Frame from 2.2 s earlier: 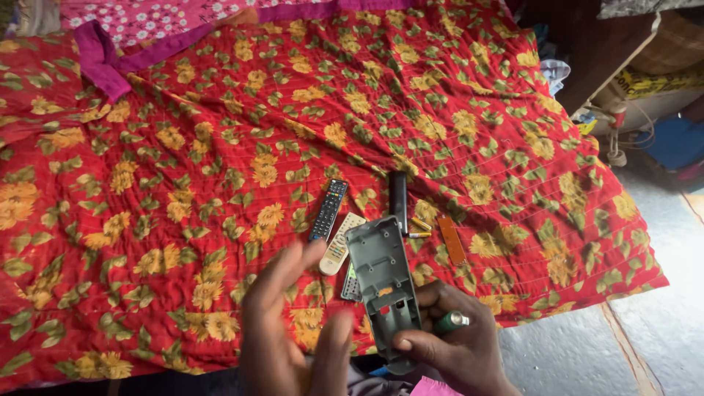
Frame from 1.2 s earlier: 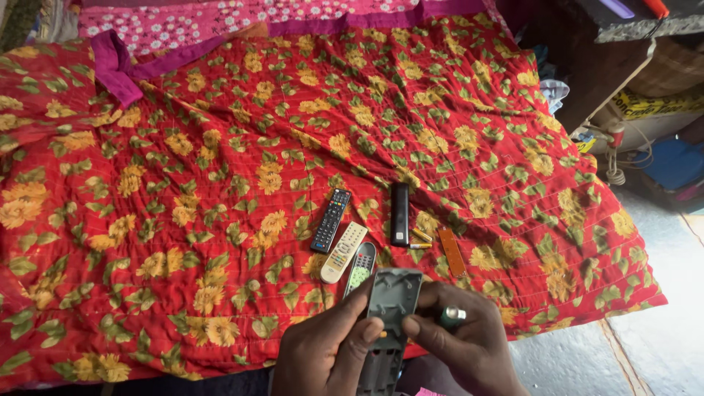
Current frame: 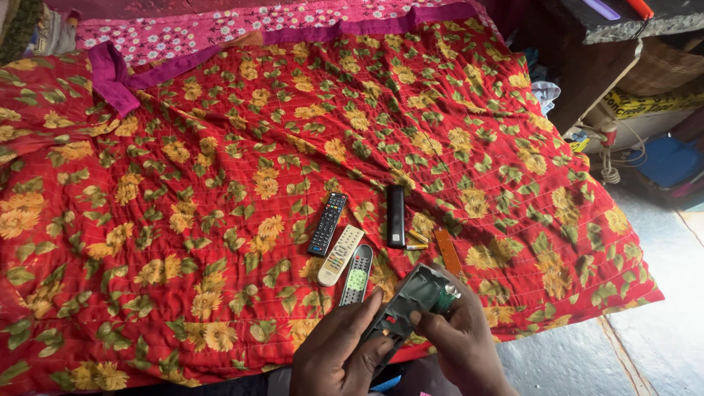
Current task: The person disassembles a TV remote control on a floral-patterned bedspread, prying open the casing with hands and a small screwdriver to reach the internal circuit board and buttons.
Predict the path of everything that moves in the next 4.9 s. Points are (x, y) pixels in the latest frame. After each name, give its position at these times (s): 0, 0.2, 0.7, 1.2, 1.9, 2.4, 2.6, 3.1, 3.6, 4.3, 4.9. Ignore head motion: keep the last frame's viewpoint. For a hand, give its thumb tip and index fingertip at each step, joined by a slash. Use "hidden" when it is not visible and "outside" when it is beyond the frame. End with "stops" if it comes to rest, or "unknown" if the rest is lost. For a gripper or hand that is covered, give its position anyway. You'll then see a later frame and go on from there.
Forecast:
grey remote control back casing: (398, 317) (404, 322) (399, 319) (394, 309) (387, 302) (409, 298) (389, 304) (397, 304) (398, 307) (377, 306) (367, 306)
green-handled screwdriver: (444, 299) (451, 306) (450, 303) (444, 327) (452, 319) (442, 323) (452, 324) (441, 323) (433, 334) (416, 326) (421, 342)
left hand: (391, 342)/(379, 296) (392, 346)/(387, 301) (393, 346)/(385, 302) (389, 340)/(378, 298) (381, 328)/(370, 285) (400, 334)/(397, 297) (389, 330)/(378, 289) (391, 334)/(381, 297) (393, 341)/(384, 302) (372, 339)/(358, 304) (363, 333)/(345, 299)
right hand: (416, 314)/(414, 278) (403, 312)/(408, 290) (400, 301)/(424, 250) (398, 295)/(414, 277) (411, 288)/(419, 283) (414, 295)/(421, 289) (427, 297)/(425, 295) (405, 289)/(412, 278) (401, 297)/(413, 288) (390, 297)/(400, 289) (382, 313)/(391, 297)

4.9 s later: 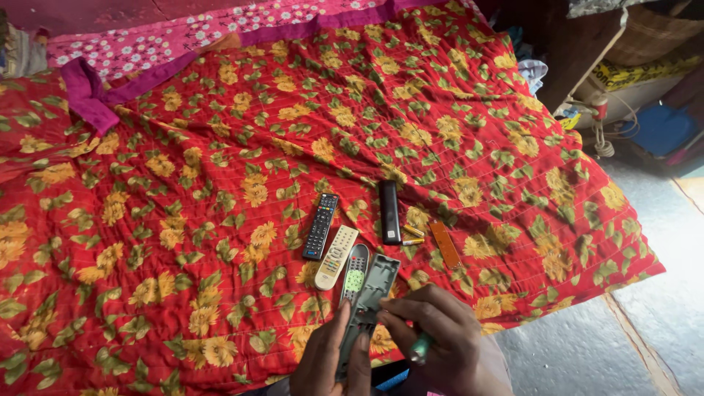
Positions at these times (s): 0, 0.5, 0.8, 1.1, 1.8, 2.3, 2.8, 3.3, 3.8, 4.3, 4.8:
grey remote control back casing: (365, 310) (379, 310) (378, 309) (367, 308) (369, 308) (354, 308) (350, 307) (352, 306) (354, 307) (354, 308) (358, 315)
green-handled screwdriver: (421, 344) (418, 350) (420, 341) (413, 343) (411, 342) (440, 339) (449, 341) (443, 306) (440, 300) (448, 314) (430, 318)
left hand: (363, 337)/(342, 304) (373, 339)/(359, 304) (376, 340)/(360, 303) (365, 338)/(348, 302) (364, 340)/(349, 307) (352, 335)/(330, 301) (347, 335)/(324, 299) (348, 335)/(326, 300) (351, 336)/(327, 302) (350, 338)/(326, 303) (356, 342)/(334, 308)
right hand: (380, 317)/(388, 301) (379, 317)/(385, 307) (380, 320)/(392, 308) (375, 322)/(377, 304) (377, 318)/(386, 306) (407, 311)/(409, 304) (422, 315)/(420, 322) (408, 295)/(399, 300) (414, 305)/(407, 303) (420, 311)/(425, 326) (387, 321)/(386, 299)

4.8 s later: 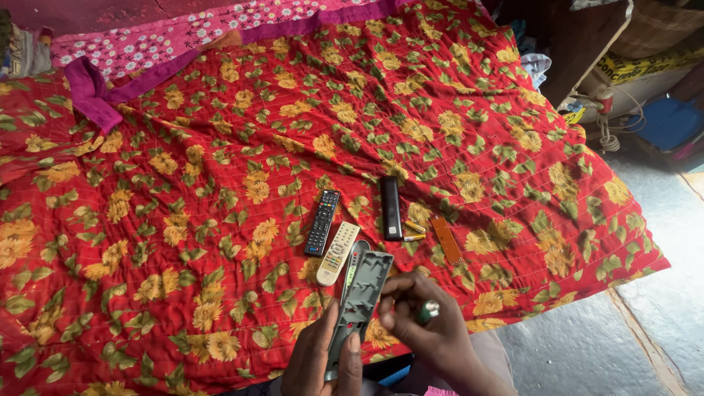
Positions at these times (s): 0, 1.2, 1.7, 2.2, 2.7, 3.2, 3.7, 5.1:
grey remote control back casing: (355, 312) (385, 315) (378, 315) (367, 320) (342, 323) (333, 331) (348, 337) (344, 341)
green-handled screwdriver: (427, 314) (452, 287) (454, 286) (444, 282) (429, 290) (413, 313) (411, 293) (409, 312)
left hand: (354, 339)/(331, 305) (378, 341)/(367, 303) (370, 339)/(360, 302) (350, 337)/(351, 299) (361, 342)/(331, 282) (361, 349)/(333, 295) (379, 353)/(352, 304) (375, 350)/(351, 305)
right hand: (384, 318)/(383, 296) (417, 275)/(416, 263) (415, 277)/(413, 271) (420, 292)/(405, 267) (399, 293)/(389, 282) (381, 324)/(380, 288) (385, 305)/(385, 289) (386, 313)/(381, 289)

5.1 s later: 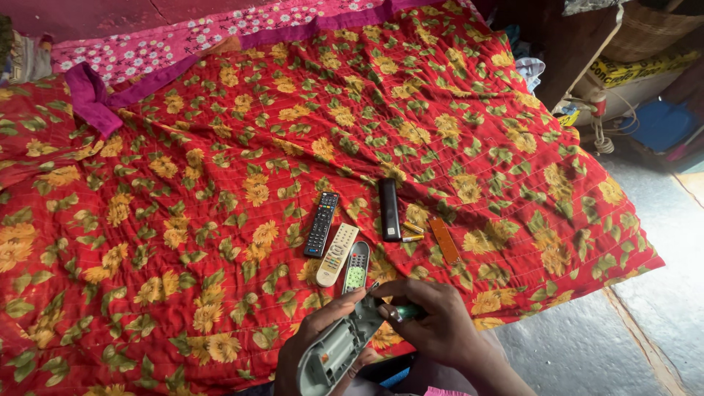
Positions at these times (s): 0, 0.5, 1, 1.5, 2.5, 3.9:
grey remote control back casing: (343, 341) (324, 333) (326, 330) (326, 323) (311, 323) (333, 332)
green-handled screwdriver: (407, 312) (421, 323) (413, 357) (415, 352) (414, 385) (408, 365)
left hand: (374, 350)/(350, 305) (345, 365)/(327, 304) (326, 355)/(337, 299) (334, 353)/(337, 298) (325, 352)/(320, 291) (359, 356)/(336, 301)
right hand: (385, 313)/(379, 290) (393, 334)/(386, 306) (392, 354)/(396, 345) (390, 348)/(395, 338) (378, 348)/(386, 337) (379, 334)/(387, 326)

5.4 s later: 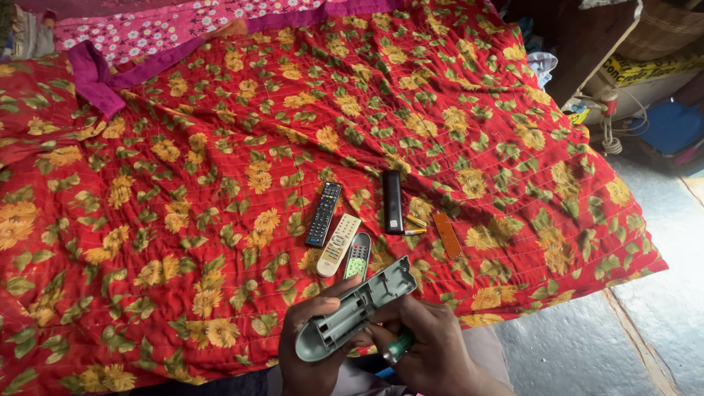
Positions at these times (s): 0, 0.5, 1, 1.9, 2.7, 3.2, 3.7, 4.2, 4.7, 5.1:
grey remote control back casing: (356, 309) (352, 306) (358, 317) (344, 309) (358, 318) (358, 320) (349, 305) (374, 328) (390, 317) (401, 325)
green-handled screwdriver: (400, 345) (409, 352) (420, 352) (433, 374) (406, 371) (411, 351) (459, 359) (448, 359) (470, 309) (479, 333)
left hand: (364, 340)/(332, 303) (362, 336)/(328, 304) (369, 341)/(340, 324) (336, 348)/(297, 303) (358, 361)/(318, 323) (353, 355)/(322, 329) (338, 338)/(307, 289) (342, 359)/(336, 294) (361, 366)/(351, 299) (381, 352)/(378, 313)
right hand: (369, 331)/(377, 317) (372, 334)/(370, 303) (378, 339)/(375, 303) (389, 348)/(390, 341) (365, 344)/(374, 316) (368, 341)/(372, 319) (415, 322)/(432, 294) (395, 367)/(394, 289) (433, 338)/(411, 273) (428, 373)/(416, 292)

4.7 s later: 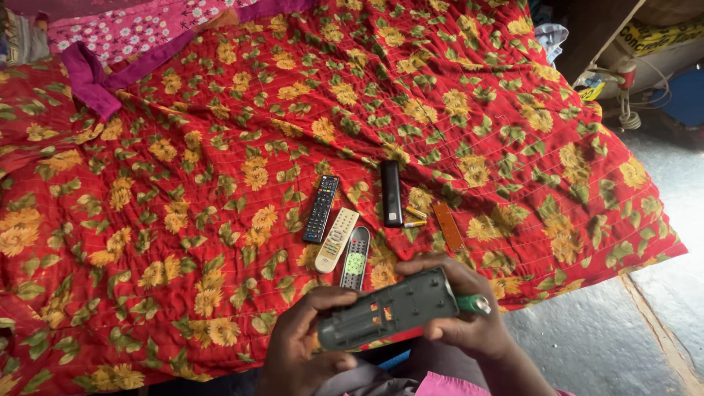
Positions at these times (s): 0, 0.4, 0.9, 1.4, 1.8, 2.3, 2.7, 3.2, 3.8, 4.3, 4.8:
grey remote control back casing: (385, 312) (394, 322) (398, 329) (398, 335) (400, 342) (399, 338) (381, 311) (336, 306) (324, 300) (339, 320) (354, 327)
green-handled screwdriver: (468, 305) (474, 331) (476, 342) (473, 353) (475, 365) (474, 358) (454, 337) (443, 340) (428, 289) (452, 304) (439, 364)
left hand: (354, 362)/(346, 294) (376, 348)/(370, 309) (379, 351)/(380, 330) (372, 353)/(384, 339) (379, 338)/(386, 336) (376, 344)/(382, 336) (390, 342)/(374, 308) (358, 356)/(343, 280) (312, 335)/(339, 269) (338, 386)/(343, 298) (355, 392)/(353, 311)
right hand: (426, 335)/(408, 266) (420, 371)/(411, 287) (420, 381)/(407, 292) (419, 395)/(404, 306) outside/(403, 321) outside/(402, 310) (400, 375)/(393, 277) (393, 375)/(384, 293) (452, 266)/(398, 259) (448, 321)/(430, 289) (400, 359)/(417, 346)

